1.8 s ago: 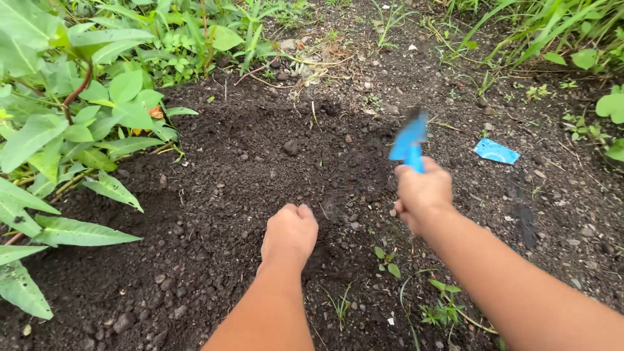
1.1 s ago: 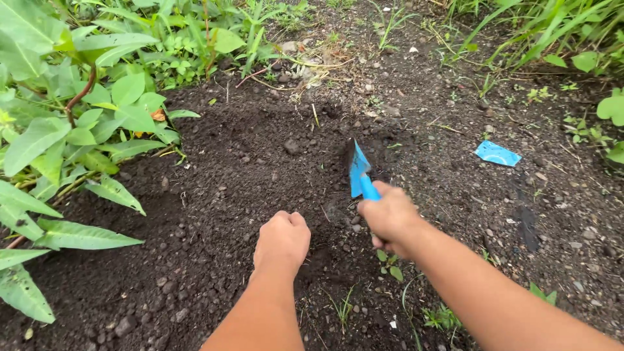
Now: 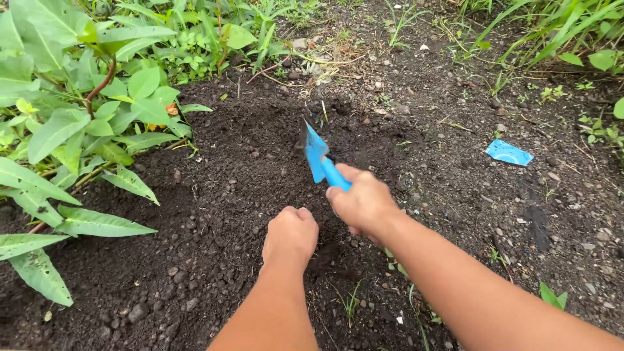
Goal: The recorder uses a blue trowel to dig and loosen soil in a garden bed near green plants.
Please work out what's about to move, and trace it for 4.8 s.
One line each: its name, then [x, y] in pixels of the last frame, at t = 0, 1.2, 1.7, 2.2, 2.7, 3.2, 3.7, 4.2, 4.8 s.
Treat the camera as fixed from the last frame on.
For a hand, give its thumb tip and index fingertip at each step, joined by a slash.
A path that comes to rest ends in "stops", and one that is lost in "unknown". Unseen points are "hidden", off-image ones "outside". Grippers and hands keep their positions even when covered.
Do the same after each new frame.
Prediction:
blue hand trowel: [327, 166] [353, 172] [337, 178] [337, 179] [361, 140] [351, 147] [358, 152] [372, 146] [361, 150]
left hand: [302, 209]/[300, 219] [300, 209]/[298, 219] [300, 208]/[298, 217] [296, 208]/[295, 217] [289, 209]/[289, 217] [292, 211]/[293, 221] stops
right hand: [332, 196]/[339, 168] [371, 177]/[360, 170] [350, 190]/[343, 179] [352, 190]/[345, 179] [380, 167]/[369, 139] [369, 172]/[362, 147] [386, 168]/[372, 145] [401, 163]/[388, 143] [377, 164]/[372, 146]

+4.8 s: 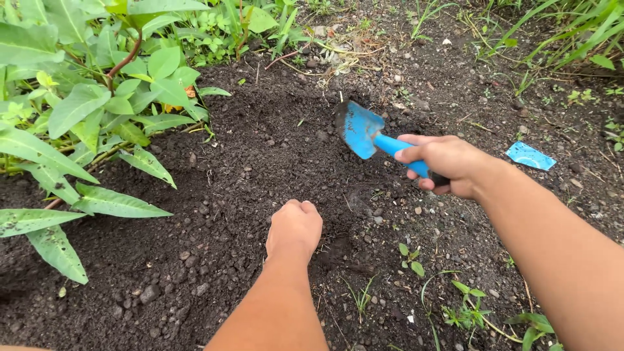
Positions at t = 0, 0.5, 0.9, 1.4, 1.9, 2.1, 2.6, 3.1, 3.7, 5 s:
blue hand trowel: [384, 143] [371, 152] [358, 174] [433, 146] [376, 156] [391, 155] [385, 158] [376, 157] [380, 159] [438, 138]
right hand: [401, 159]/[396, 139] [390, 163]/[383, 148] [385, 179]/[380, 190] [459, 158]/[440, 164] [396, 166]/[385, 157] [405, 167]/[401, 153] [403, 166]/[397, 159] [395, 158]/[391, 164] [405, 164]/[392, 172] [456, 141]/[446, 136]

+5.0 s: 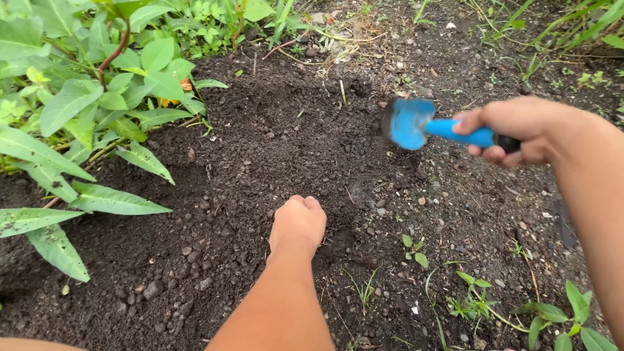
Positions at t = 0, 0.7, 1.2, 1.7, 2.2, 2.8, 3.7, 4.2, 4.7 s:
blue hand trowel: [442, 128] [423, 123] [432, 129] [440, 158] [442, 168] [443, 162] [420, 165] [419, 163] [413, 168]
right hand: [461, 130]/[450, 125] [430, 143]/[428, 119] [446, 142]/[438, 125] [464, 159]/[452, 154] [469, 176]/[456, 164] [469, 167]/[456, 155] [442, 171]/[429, 158] [448, 164]/[433, 158] [439, 172]/[427, 163]

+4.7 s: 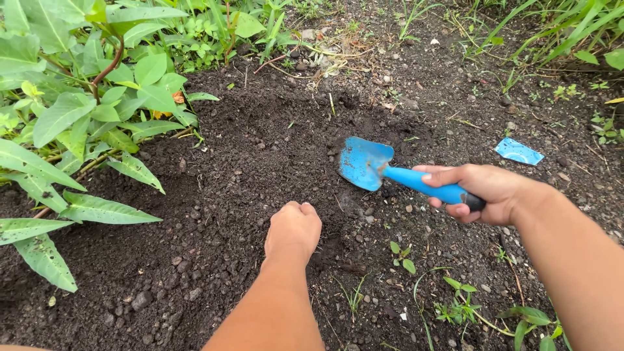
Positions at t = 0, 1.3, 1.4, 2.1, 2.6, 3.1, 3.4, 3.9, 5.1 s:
blue hand trowel: [401, 175] [453, 129] [431, 128] [408, 129] [406, 122] [383, 112] [420, 122] [414, 128] [371, 155]
left hand: [304, 205]/[302, 216] [302, 196]/[300, 205] [302, 197]/[301, 207] [324, 183]/[322, 196] [304, 189]/[301, 201] [315, 189]/[310, 203] [323, 183]/[317, 193] [329, 181]/[326, 193] [318, 195]/[313, 207]
right hand: [426, 179]/[414, 170] [468, 133]/[456, 144] [454, 135]/[444, 137] [421, 131]/[418, 138] [419, 124]/[419, 133] [394, 133]/[388, 115] [426, 122]/[422, 128] [424, 127]/[426, 135] [375, 170]/[375, 149]

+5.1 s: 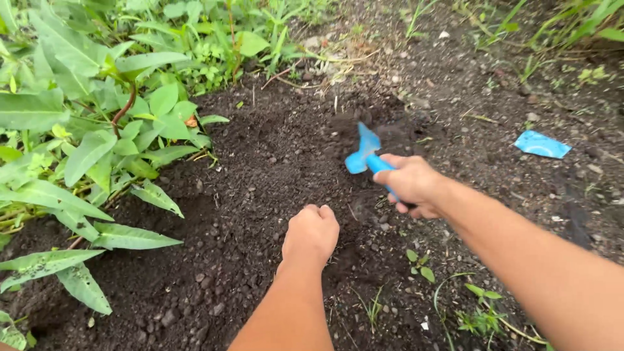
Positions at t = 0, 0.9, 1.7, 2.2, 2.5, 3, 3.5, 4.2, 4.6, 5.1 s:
blue hand trowel: [374, 163] [409, 151] [398, 155] [341, 132] [416, 154] [405, 155] [390, 164] [344, 120] [330, 165] [375, 154]
left hand: [323, 208]/[321, 219] [328, 210]/[323, 217] [319, 189]/[317, 200] [317, 205]/[316, 215] [318, 210]/[318, 219] [333, 209]/[332, 219] [330, 205]/[329, 217] [322, 217]/[321, 228] stops
right hand: [378, 178]/[378, 156] [422, 146]/[419, 154] [408, 155]/[404, 160] [354, 154]/[356, 127] [431, 147]/[428, 154] [419, 151]/[417, 162] [401, 172]/[400, 178] [367, 137]/[356, 109] [345, 183]/[337, 157] [391, 162]/[381, 146]

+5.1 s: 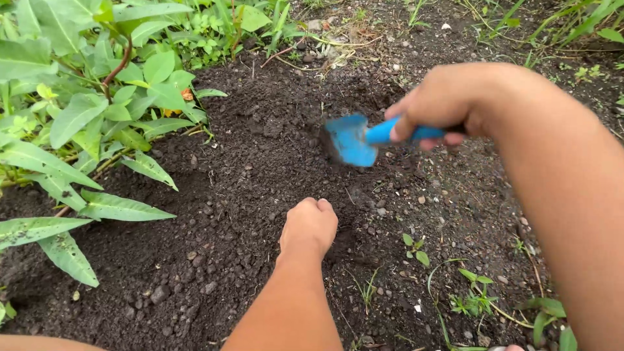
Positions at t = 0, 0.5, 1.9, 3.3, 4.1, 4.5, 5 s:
blue hand trowel: [378, 135] [353, 119] [370, 142] [384, 166] [412, 113] [416, 124] [397, 146]
right hand: [395, 143]/[385, 128] [373, 131]/[365, 106] [391, 149]/[381, 131] [407, 160]/[397, 164] [432, 114]/[420, 106] [437, 125]/[426, 115] [418, 138]/[412, 142]

